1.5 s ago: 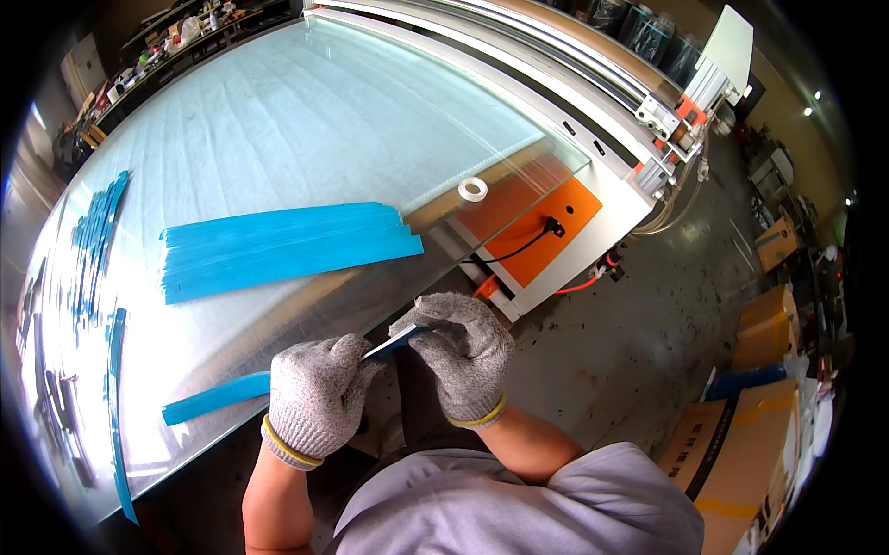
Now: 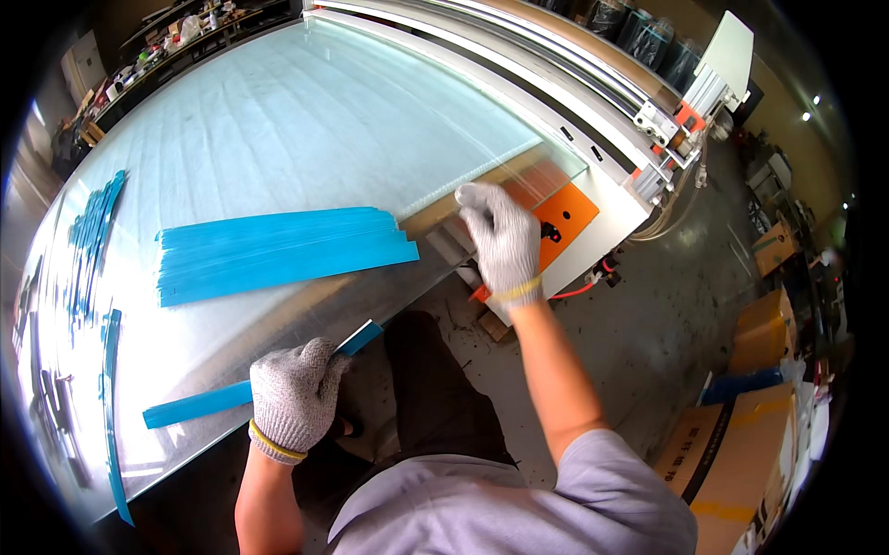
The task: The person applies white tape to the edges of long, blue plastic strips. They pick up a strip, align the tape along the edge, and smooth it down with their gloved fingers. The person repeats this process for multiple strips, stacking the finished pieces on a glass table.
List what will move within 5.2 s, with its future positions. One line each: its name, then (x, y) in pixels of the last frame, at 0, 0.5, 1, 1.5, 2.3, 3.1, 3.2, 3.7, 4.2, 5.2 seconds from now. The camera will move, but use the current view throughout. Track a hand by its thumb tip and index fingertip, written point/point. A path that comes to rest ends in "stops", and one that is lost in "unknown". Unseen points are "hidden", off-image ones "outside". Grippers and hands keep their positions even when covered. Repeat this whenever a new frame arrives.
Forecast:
white tape roll: (467, 194) (466, 204) (359, 331) (351, 340) (354, 430) (373, 360) (372, 359) (365, 355) (356, 350) (533, 286)
bundle of blue plastic strips: (267, 388) (254, 381) (252, 370) (258, 374) (270, 391) (271, 396) (270, 396) (250, 377) (252, 377) (348, 368)
left hand: (346, 360)/(332, 363) (313, 343)/(310, 348) (314, 318)/(310, 332) (334, 331)/(330, 340) (354, 380)/(344, 385) (349, 376)/(342, 382) (349, 378)/(343, 377) (349, 364)/(336, 362) (363, 363)/(341, 365) (290, 400)/(286, 396)
right hand: (454, 215)/(460, 201) (451, 213)/(455, 179) (391, 334)/(378, 282) (379, 355)/(369, 349) (426, 412)/(408, 417) (375, 366)/(378, 343) (375, 366)/(375, 349) (351, 360)/(354, 340) (366, 352)/(369, 308) (530, 290)/(560, 254)

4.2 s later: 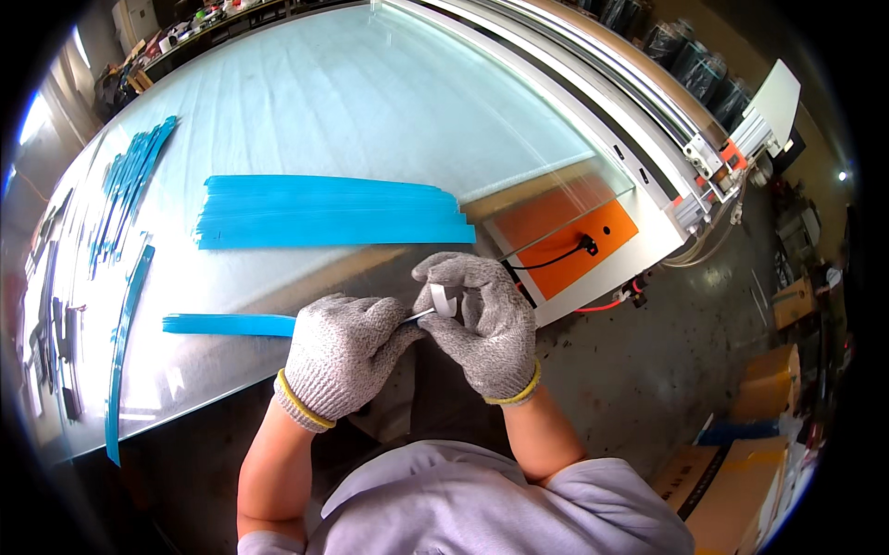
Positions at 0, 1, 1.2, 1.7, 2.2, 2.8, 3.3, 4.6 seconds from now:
white tape roll: (440, 300) (596, 275) (572, 243) (469, 261) (367, 279) (373, 303) (355, 287) hidden
bundle of blue plastic strips: (299, 326) (389, 333) (377, 295) (370, 264) (387, 283) (372, 282) (373, 283) (439, 263)
left hand: (412, 330)/(390, 329) (326, 358)/(322, 354) (324, 334)/(317, 339) (346, 292)/(349, 304) (367, 302)/(354, 310) (356, 301)/(356, 300) (359, 303)/(354, 306) (381, 329)/(372, 341)
right hand: (418, 318)/(435, 274) (576, 286)/(608, 256) (590, 237)/(589, 225) (358, 297)/(352, 276) (409, 285)/(421, 227) (394, 294)/(392, 290) (384, 298)/(392, 295) (392, 336)/(397, 330)

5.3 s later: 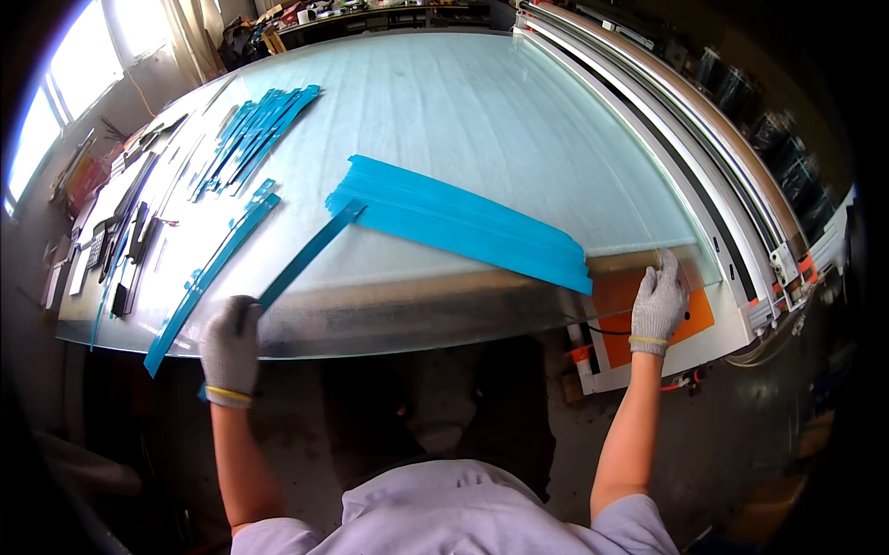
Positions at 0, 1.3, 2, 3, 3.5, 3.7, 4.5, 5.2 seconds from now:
bundle of blue plastic strips: (285, 277) (203, 274) stops
wide sheet of blue plastic strips: (458, 219) (472, 261) (481, 264) (507, 254) stops
left hand: (250, 306)/(251, 307) (476, 318)/(484, 294) (472, 337)/(479, 316) (467, 333)/(483, 315) (466, 334)/(491, 310) (466, 337)/(482, 326) (474, 337)/(482, 328) (468, 336)/(495, 309)
right hand: (654, 267)/(668, 246) (609, 331)/(607, 331) (537, 359)/(540, 367) (548, 357)/(542, 362) (536, 358)/(541, 357) (565, 336)/(548, 346) (553, 342)/(542, 352) (537, 355)/(549, 347)

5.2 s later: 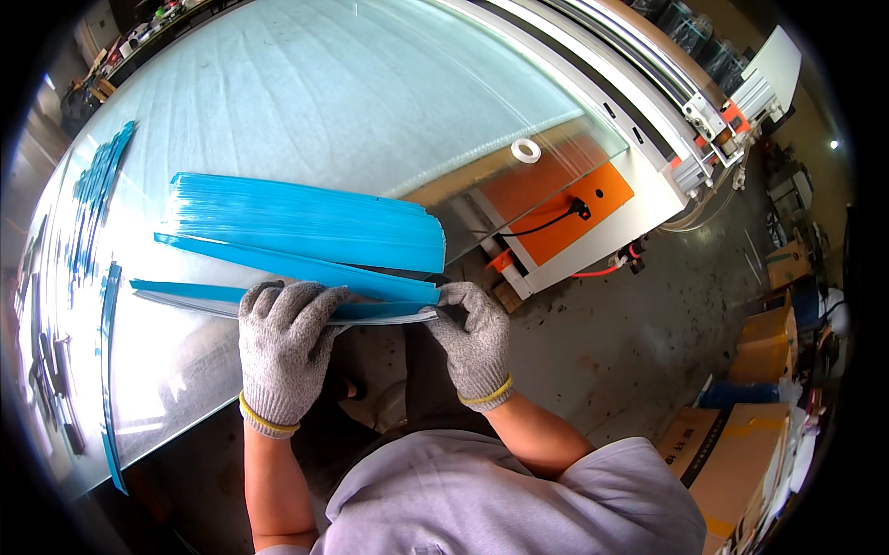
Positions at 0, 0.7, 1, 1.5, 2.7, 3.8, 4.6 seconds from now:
bundle of blue plastic strips: (285, 308) (284, 320) (282, 318) (277, 310) (286, 331) (197, 97) (158, 118)
wide sheet of blue plastic strips: (306, 228) (306, 228) (305, 224) (299, 205) stops
left hand: (327, 330)/(339, 290) (321, 333)/(331, 312) (323, 329)/(337, 302) (319, 322)/(341, 272) (373, 377)/(373, 335) (87, 40)/(145, 7) (57, 84)/(108, 46)
right hand: (422, 313)/(432, 300) (442, 265)/(451, 269) (416, 262)/(424, 251) (428, 293)/(406, 254) (405, 369)/(397, 334) (325, 301)/(311, 264) (327, 304)/(318, 272)

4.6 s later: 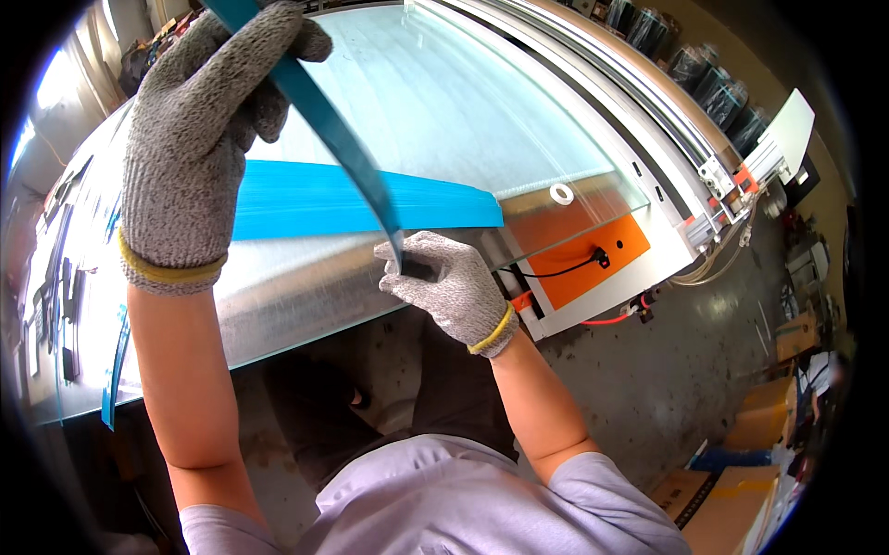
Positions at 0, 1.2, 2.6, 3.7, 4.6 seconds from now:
bundle of blue plastic strips: (303, 90) (360, 287) (368, 307) stops
left hand: (260, 18)/(286, 14) (448, 291)/(435, 287) (437, 315)/(438, 305) (435, 316)/(434, 304) (439, 325)/(430, 319)
right hand: (383, 286)/(380, 259) (470, 282)/(467, 236) (484, 323)/(516, 277) unknown

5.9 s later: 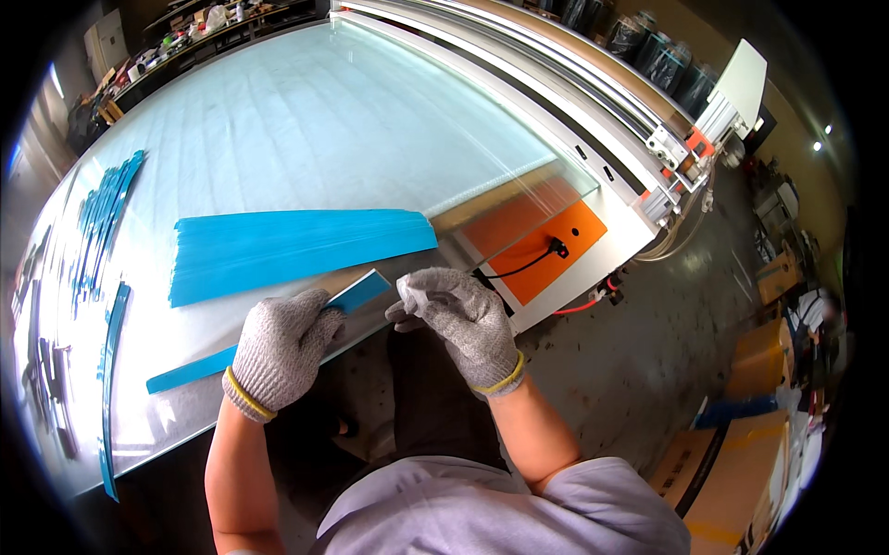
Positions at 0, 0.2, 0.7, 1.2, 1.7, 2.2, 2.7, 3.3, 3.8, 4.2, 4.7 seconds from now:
white tape roll: (411, 293) (391, 314) (392, 338) (393, 371) (387, 386) hidden hidden (434, 311) (535, 281) (570, 288) (500, 261)
bundle of blue plastic strips: (275, 340) (273, 341) (276, 359) (278, 371) (275, 374) (279, 368) (268, 359) (283, 355) (334, 359) (341, 371) (322, 291)
left hand: (332, 311)/(325, 327) (343, 308)/(332, 324) (358, 332)/(351, 354) (363, 365)/(348, 381) (351, 359)/(341, 380) (362, 345)/(351, 348) (356, 356)/(344, 352) (329, 353)/(319, 348) (280, 384)/(278, 371) (280, 388)/(276, 366) (278, 334)/(280, 343)
right hand: (421, 306)/(411, 280) (409, 321)/(404, 316) (384, 323)/(385, 267) (451, 350)/(436, 371) (427, 381)/(420, 388) (383, 342)/(385, 322) (364, 335)/(375, 332) (414, 316)/(430, 278) (505, 294)/(540, 263) (546, 300)/(587, 274) (493, 259)/(491, 247)

